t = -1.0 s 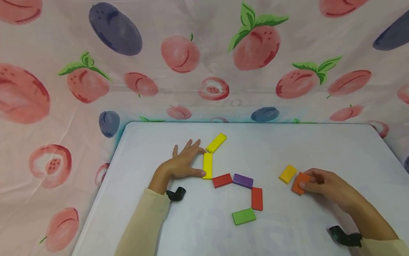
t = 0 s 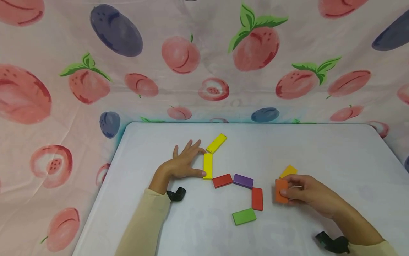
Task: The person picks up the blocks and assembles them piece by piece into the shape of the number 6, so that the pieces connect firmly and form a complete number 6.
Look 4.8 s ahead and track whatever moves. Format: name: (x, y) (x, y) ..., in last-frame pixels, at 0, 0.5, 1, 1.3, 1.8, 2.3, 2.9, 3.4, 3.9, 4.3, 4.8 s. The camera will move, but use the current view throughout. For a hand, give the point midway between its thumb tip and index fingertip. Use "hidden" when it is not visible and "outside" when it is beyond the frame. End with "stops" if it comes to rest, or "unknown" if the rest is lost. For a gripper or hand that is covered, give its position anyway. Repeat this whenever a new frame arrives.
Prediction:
orange rectangular block: (282, 191) (264, 196) (243, 199) (232, 202) (223, 206) (221, 209) stops
right hand: (279, 187) (262, 189) (243, 193) (232, 197) (222, 202) (219, 204) stops

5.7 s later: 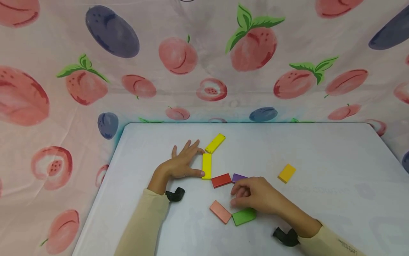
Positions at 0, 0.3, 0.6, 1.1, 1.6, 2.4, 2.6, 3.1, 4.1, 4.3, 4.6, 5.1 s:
golden-yellow rectangular block: (287, 173) (287, 173) (287, 173) (287, 173) (287, 173) (286, 173) (287, 173) (287, 173) (279, 178) (273, 179) (260, 183) (247, 188)
right hand: (233, 199) (246, 193) (252, 189) (264, 182) (279, 172) (286, 167) (286, 168) (286, 172) (277, 173) (271, 175) (260, 179) (247, 183)

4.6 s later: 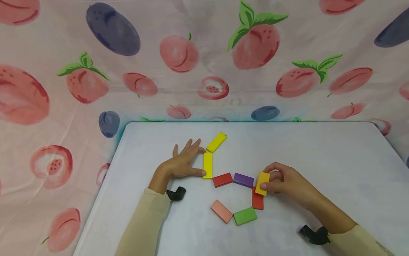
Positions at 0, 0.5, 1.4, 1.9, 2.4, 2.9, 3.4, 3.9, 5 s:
golden-yellow rectangular block: (263, 183) (249, 188) (229, 192) (216, 193) (212, 191) (209, 192) stops
right hand: (262, 179) (249, 183) (229, 186) (218, 186) (213, 186) (211, 188) (212, 187) (211, 189) (210, 192)

